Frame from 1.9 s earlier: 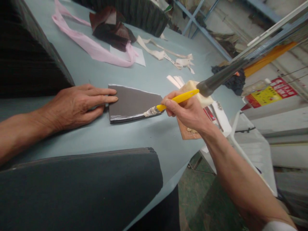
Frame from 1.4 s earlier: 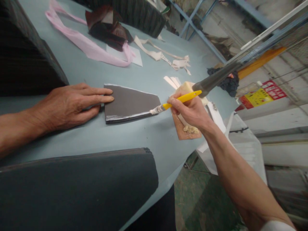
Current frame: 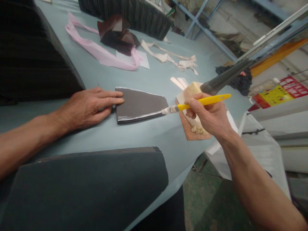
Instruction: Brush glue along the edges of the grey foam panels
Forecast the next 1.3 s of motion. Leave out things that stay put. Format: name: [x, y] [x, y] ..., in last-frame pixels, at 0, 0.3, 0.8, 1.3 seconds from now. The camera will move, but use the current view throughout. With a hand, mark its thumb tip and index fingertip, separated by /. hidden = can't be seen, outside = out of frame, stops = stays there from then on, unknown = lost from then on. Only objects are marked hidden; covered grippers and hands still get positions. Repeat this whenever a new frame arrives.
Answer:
yellow-handled glue brush: [196, 103] [178, 107] [144, 109] [150, 107]
right hand: [187, 99]/[186, 107] [164, 103]/[164, 112] [121, 112]/[133, 117] [128, 106]/[138, 114]

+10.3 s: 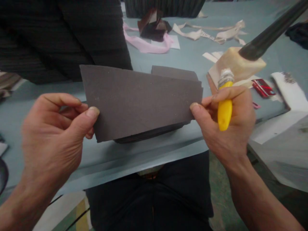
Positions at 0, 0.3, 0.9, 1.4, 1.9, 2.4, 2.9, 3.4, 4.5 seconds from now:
yellow-handled glue brush: [225, 103] [213, 105] [209, 103] [212, 102] [212, 102] [214, 104] [214, 101] stops
grey foam panel: [142, 103] [144, 109] [147, 111] [153, 110] [152, 110] [152, 111] [153, 110] stops
left hand: [96, 112]/[82, 105] [106, 115]/[104, 108] [113, 113]/[114, 106] [117, 113]/[120, 106] [117, 112]/[119, 106] [118, 113]/[119, 108] [120, 112]/[120, 109] [123, 116]/[121, 111] [122, 115]/[123, 111]
right hand: [189, 106]/[205, 104] [180, 111]/[193, 106] [178, 110]/[192, 105] [183, 105]/[198, 100] [182, 107]/[201, 101] [185, 109]/[202, 104] [186, 106]/[202, 100] [189, 102]/[203, 98] [190, 105]/[205, 99]

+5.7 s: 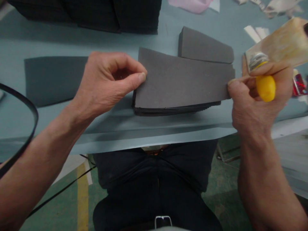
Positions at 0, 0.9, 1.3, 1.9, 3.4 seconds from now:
left hand: [146, 77]/[145, 79] [146, 85]/[146, 82] [147, 82]/[146, 80] [151, 81]/[144, 76] [148, 81]/[142, 74]
right hand: [227, 83]/[248, 77] [224, 81]/[248, 76] [227, 85]/[248, 77] [222, 78]/[247, 76] [225, 81]/[246, 78]

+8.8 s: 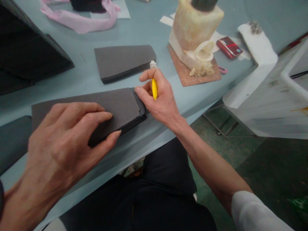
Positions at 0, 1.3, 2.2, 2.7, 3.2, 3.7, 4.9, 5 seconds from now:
yellow-handled glue brush: [154, 83] [150, 83] [150, 82] [150, 83] [155, 85] [156, 94] [143, 104] [142, 105]
grey foam panel: [94, 110] [94, 110] [94, 110] [94, 110] [94, 110] [94, 110] [102, 118] [92, 122]
stack of dark tapered panels: [100, 132] [100, 132] [100, 132] [100, 132] [100, 132] [100, 132] [107, 134] [96, 139]
right hand: [133, 88]/[136, 81] [131, 89]/[134, 82] [131, 89]/[134, 82] [131, 89]/[135, 81] [135, 83]/[142, 85] [136, 91]/[146, 87] [128, 103]/[137, 94] [128, 103]/[136, 95]

